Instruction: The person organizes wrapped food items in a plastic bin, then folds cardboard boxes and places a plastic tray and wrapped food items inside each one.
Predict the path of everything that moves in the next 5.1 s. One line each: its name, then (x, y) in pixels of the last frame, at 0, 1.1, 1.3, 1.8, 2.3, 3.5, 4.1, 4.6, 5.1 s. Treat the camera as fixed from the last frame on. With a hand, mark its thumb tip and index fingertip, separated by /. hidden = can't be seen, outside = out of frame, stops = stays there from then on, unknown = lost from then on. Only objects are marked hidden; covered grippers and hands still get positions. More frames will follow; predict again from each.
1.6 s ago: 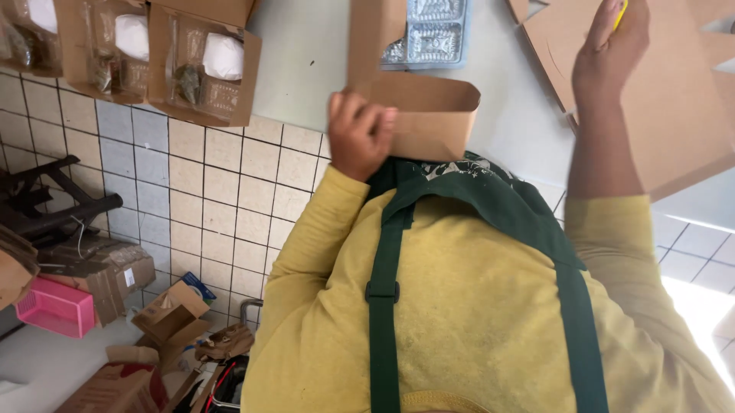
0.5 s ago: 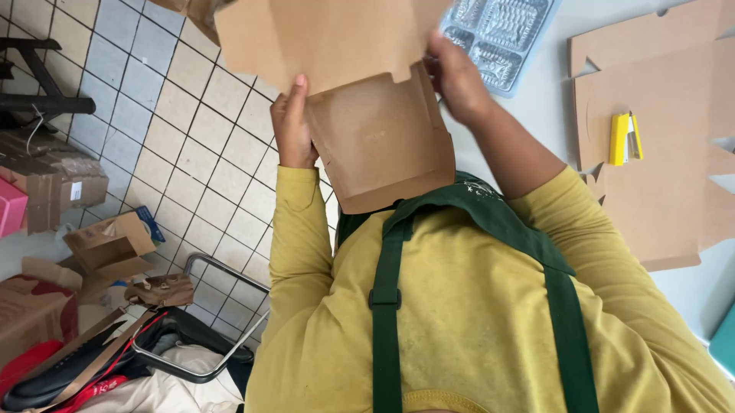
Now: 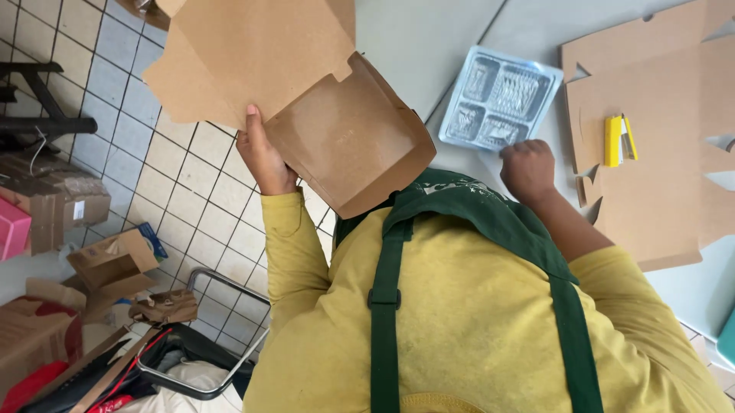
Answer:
brown cardboard box: (339, 126) (414, 104) (436, 119) (410, 88) (345, 60) (336, 67) stops
brown cardboard box: (655, 138) (655, 138) (655, 138) (655, 138) (655, 138) (666, 187) (696, 173) (685, 175) (670, 171)
stack of clear plastic trays: (501, 101) (509, 122) (509, 122) (509, 122) (509, 122) (615, 148) (638, 193) stops
clear plastic compartment tray: hidden (408, 122) (428, 140) (401, 108) (336, 76) (327, 85) stops
left hand: (247, 109)/(262, 95) (335, 33)/(352, 30) (385, 52)/(396, 66) (343, 110)/(343, 106) (303, 100)/(275, 91) (541, 143)/(551, 133) (507, 113)/(498, 76) (563, 67)/(548, 75) (585, 131)/(567, 118)
right hand: (510, 160)/(506, 160) (437, 167)/(439, 153) (538, 70)/(521, 34) (458, 39)/(461, 46) (409, 38)/(431, 48) (561, 169)/(582, 152) (734, 179)/(732, 175) (630, 166)/(682, 148) (562, 161)/(573, 138)

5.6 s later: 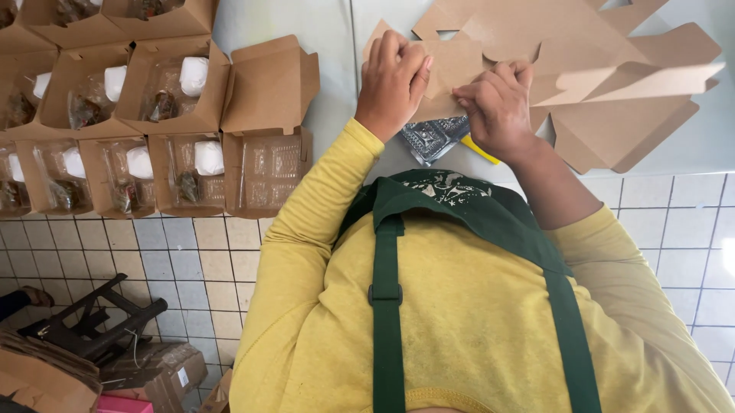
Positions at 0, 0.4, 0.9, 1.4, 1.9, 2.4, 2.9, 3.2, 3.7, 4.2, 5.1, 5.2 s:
brown cardboard box: (505, 63) (503, 57) (487, 46) (488, 45) (463, 35) (466, 28) (476, 37) (466, 35) (471, 32) (479, 26) (503, 27) (483, 31)
yellow stapler: (481, 149) (481, 149) (481, 149) (481, 149) (481, 149) (475, 144) (568, 61) (517, 34) (494, 51) (513, 67) (583, 92) (583, 92)
left hand: (429, 59)/(419, 59) (432, 62)/(422, 60) (432, 89)/(432, 63) (419, 100)/(448, 75) (430, 105)/(461, 94) (441, 76)/(477, 20) (462, 101)/(496, 60) (459, 105)/(487, 70) (465, 91)/(460, 97) (473, 96)/(469, 99) (401, 72)/(406, 68) (388, 61)/(380, 52)
right hand: (464, 93)/(461, 92) (468, 90)/(464, 93) (481, 71)/(470, 67) (519, 52)/(529, 45) (487, 78)/(469, 59) (476, 170)/(480, 136) (565, 36)/(562, 34) (501, 20)/(507, 36) (489, 25)/(484, 45) (515, 43)/(510, 53) (522, 89)/(508, 37) (498, 89)/(500, 46)

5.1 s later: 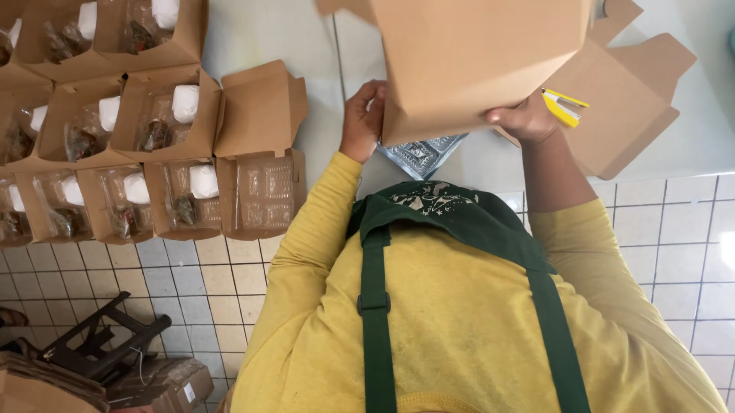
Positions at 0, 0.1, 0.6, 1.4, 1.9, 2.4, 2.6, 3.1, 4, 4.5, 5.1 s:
brown cardboard box: (471, 63) (456, 66) (468, 91) (461, 97) (462, 105) (469, 105) (461, 95) (464, 92) (460, 78) (475, 80) (468, 84)
yellow stapler: (563, 107) (563, 107) (563, 107) (563, 107) (563, 107) (563, 107) (563, 107) (558, 101) (542, 74) (519, 82) (595, 51)
left hand: (385, 93)/(391, 88) (373, 82)/(365, 73) (431, 115)/(423, 81) (430, 95)/(417, 95) (435, 109)/(445, 100) (456, 123)/(449, 116) (461, 131)/(460, 125) (464, 121)/(474, 99) (476, 126)/(491, 107) (453, 116)/(466, 96) (417, 123)/(426, 93)
right hand: (501, 110)/(485, 59) (477, 111)/(479, 67) (467, 125)/(458, 108) (447, 120)/(446, 120) (487, 106)/(488, 92) (523, 95)/(537, 88) (483, 123)/(492, 117) (563, 106)/(571, 73) (533, 58)/(521, 72) (525, 54)/(506, 54) (588, 34)/(606, 30)

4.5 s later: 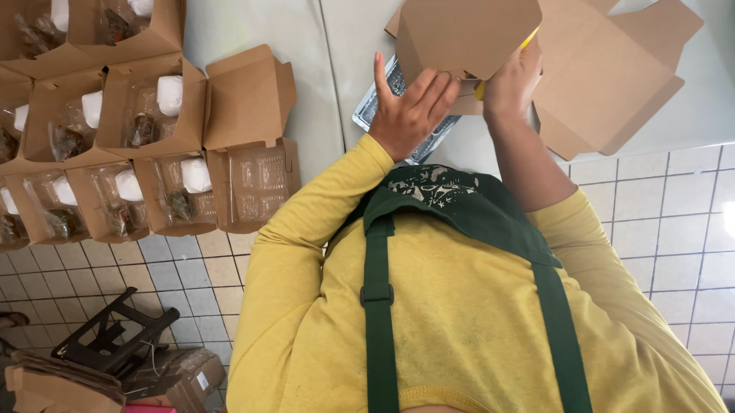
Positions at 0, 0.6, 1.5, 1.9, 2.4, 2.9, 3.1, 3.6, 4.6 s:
brown cardboard box: (465, 57) (454, 63) (368, 158) (306, 161) (260, 40) (227, 61) (226, 69) (243, 94) (243, 94)
yellow stapler: (511, 57) (591, 20) (582, 64) stops
stack of clear plastic trays: (402, 115) (402, 115) (402, 115) (402, 115) (402, 115) (402, 115) (402, 115) (402, 115) (359, 160)
left hand: (444, 97)/(455, 75) (406, 107)/(413, 75) (329, 97)/(322, 83) (277, 98)/(300, 127) (282, 156)/(253, 144) (272, 136)/(228, 131) (272, 139)/(230, 138) (276, 164)/(232, 158) (339, 161)/(351, 144)
right hand: (517, 27)/(496, 28) (583, 1)/outside (395, 68)/(409, 48) (380, 40)/(357, 25) outside outside outside/(272, 3) outside (392, 178)/(390, 175)

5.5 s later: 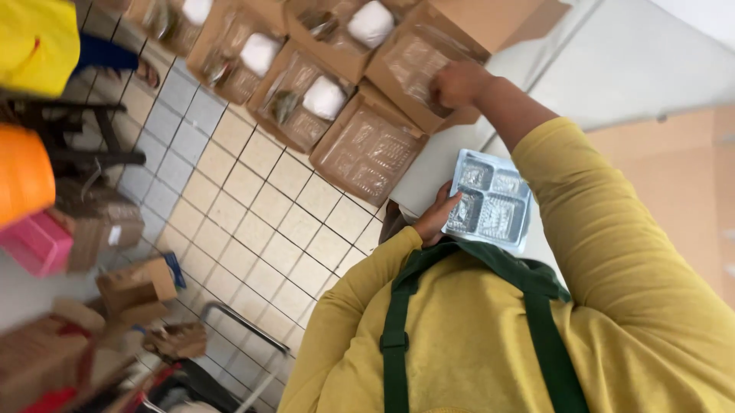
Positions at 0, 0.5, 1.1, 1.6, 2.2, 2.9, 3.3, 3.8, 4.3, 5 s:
brown cardboard box: (678, 195) (678, 195) (678, 195) (648, 242) (676, 241) (672, 245) (668, 244) (663, 249) (620, 232) (615, 217)
yellow stapler: (670, 273) (670, 273) (607, 301) (585, 290) stops
stack of clear plastic trays: (490, 201) (496, 203) (547, 247) stops
clear plastic compartment tray: (423, 67) (417, 80) stops
left hand: (459, 194)/(457, 182) (445, 206)/(443, 182) (571, 225)/(582, 218) (599, 205)/(596, 206) (727, 250)/outside (683, 246)/(656, 236) (654, 242)/(651, 234) (631, 252)/(646, 236) (603, 256)/(627, 269) (619, 243)/(674, 242)
right hand: (447, 97)/(436, 99) (584, 253)/(626, 242) (595, 309)/(616, 295) (614, 290)/(631, 286) (677, 268)/(693, 258) (634, 289)/(685, 283) (657, 286)/(662, 294) (709, 303)/(712, 310) (680, 290)/(701, 292) (611, 301)/(613, 294)

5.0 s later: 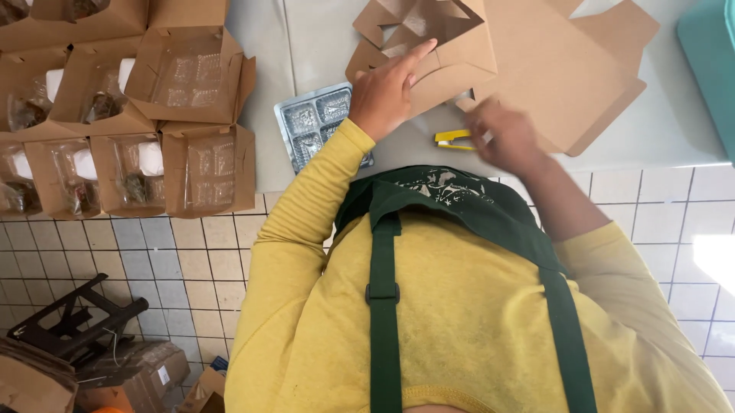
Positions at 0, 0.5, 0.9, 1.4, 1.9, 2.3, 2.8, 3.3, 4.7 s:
brown cardboard box: (431, 57) (428, 53) (430, 66) (426, 65) (430, 67) (433, 67) (445, 71) (452, 70) hidden
yellow stapler: (456, 140) (477, 135) (515, 34) (536, 41) (514, 43) (509, 35) (478, 58) (487, 55) (247, 292)
left hand: (409, 77)/(432, 39) (408, 82)/(432, 46) (439, 110)/(466, 74) (432, 111)/(456, 74) (443, 113)/(468, 79) (450, 106)/(453, 84) (454, 115)/(451, 117) (459, 110)/(454, 111) (242, 342)/(237, 344)
right hand: (473, 130)/(467, 122) (480, 149)/(468, 135) (511, 13)/(500, 27) (505, 50)/(515, 34) (491, 26)/(495, 31) (488, 27)/(493, 35) (456, 49)/(459, 75) (465, 51)/(468, 72) (249, 259)/(246, 260)

